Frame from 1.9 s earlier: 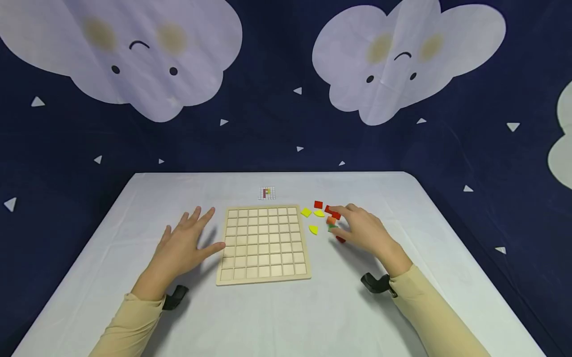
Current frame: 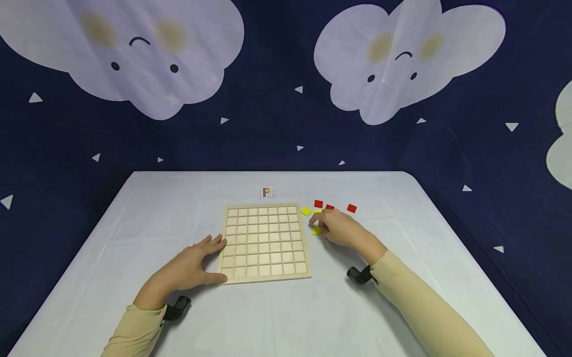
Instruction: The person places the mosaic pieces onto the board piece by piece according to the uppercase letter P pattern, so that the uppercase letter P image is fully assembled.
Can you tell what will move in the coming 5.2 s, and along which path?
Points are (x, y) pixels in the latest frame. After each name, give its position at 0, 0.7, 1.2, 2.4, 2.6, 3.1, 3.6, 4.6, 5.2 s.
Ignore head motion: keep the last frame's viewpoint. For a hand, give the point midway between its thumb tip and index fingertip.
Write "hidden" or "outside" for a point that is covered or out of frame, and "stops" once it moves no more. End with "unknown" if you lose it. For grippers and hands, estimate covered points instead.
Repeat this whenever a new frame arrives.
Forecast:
yellow square mosaic tile: (316, 231) (316, 229) (316, 231) (300, 220) (293, 219) (275, 216) stops
right hand: (318, 228) (316, 233) (317, 233) (300, 222) (292, 221) (274, 219) stops

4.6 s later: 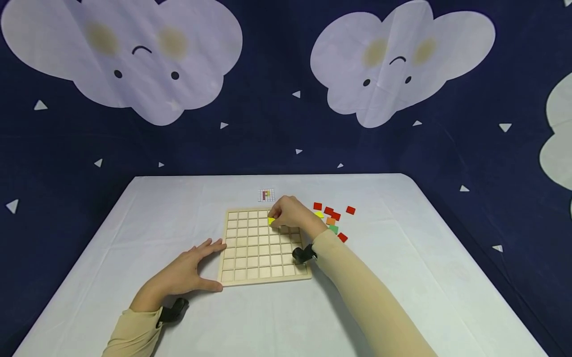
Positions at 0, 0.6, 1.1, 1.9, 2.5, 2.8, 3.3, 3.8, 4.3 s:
right hand: (271, 223) (271, 224) (272, 225) (273, 225) (286, 218) (302, 215) (329, 219) (336, 221) (335, 222)

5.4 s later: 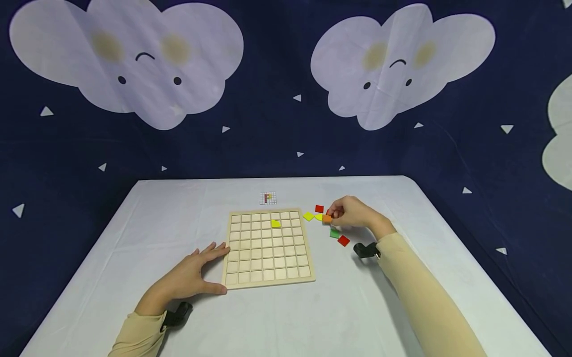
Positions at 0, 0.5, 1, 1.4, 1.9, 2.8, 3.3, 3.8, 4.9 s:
orange square mosaic tile: (327, 219) (310, 214) (291, 214) (280, 216) (270, 220) (266, 224) stops
right hand: (332, 222) (316, 217) (296, 216) (285, 219) (274, 223) (270, 226) stops

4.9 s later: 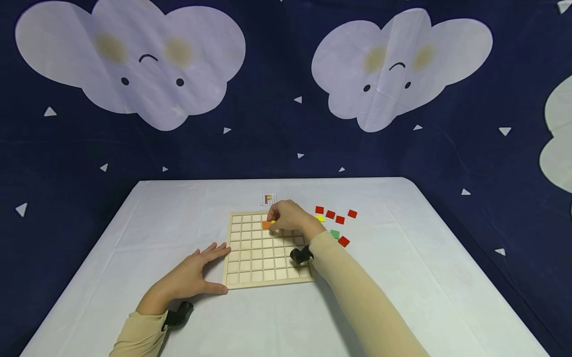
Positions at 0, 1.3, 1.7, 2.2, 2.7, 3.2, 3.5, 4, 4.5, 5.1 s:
right hand: (270, 228) (305, 204) (318, 205) (320, 208) stops

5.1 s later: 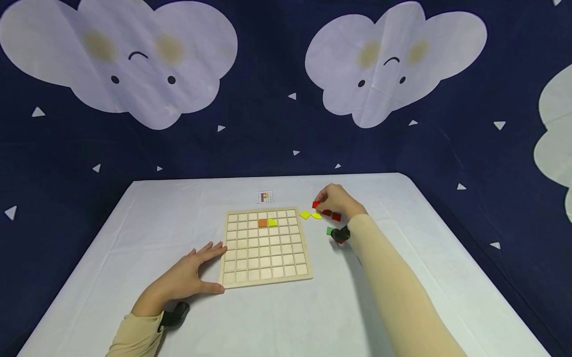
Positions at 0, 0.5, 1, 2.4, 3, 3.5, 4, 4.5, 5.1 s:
red square mosaic tile: (316, 203) (307, 201) (288, 201) (253, 220) (253, 223) stops
right hand: (318, 207) (307, 204) (288, 204) (253, 223) (253, 228) (253, 228) (252, 228) (251, 227) (253, 219)

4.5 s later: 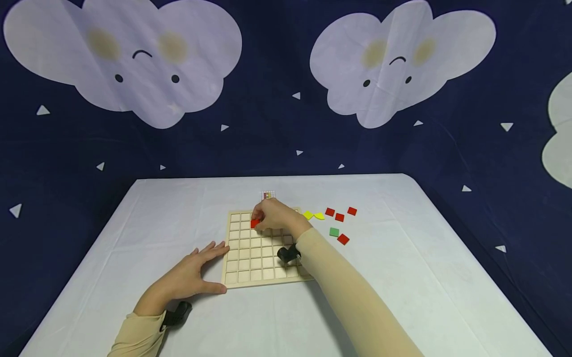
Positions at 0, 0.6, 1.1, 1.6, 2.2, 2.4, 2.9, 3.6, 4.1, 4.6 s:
right hand: (255, 227) (256, 219) (268, 212) (289, 202) (322, 199) (333, 200) (353, 208) (355, 214) stops

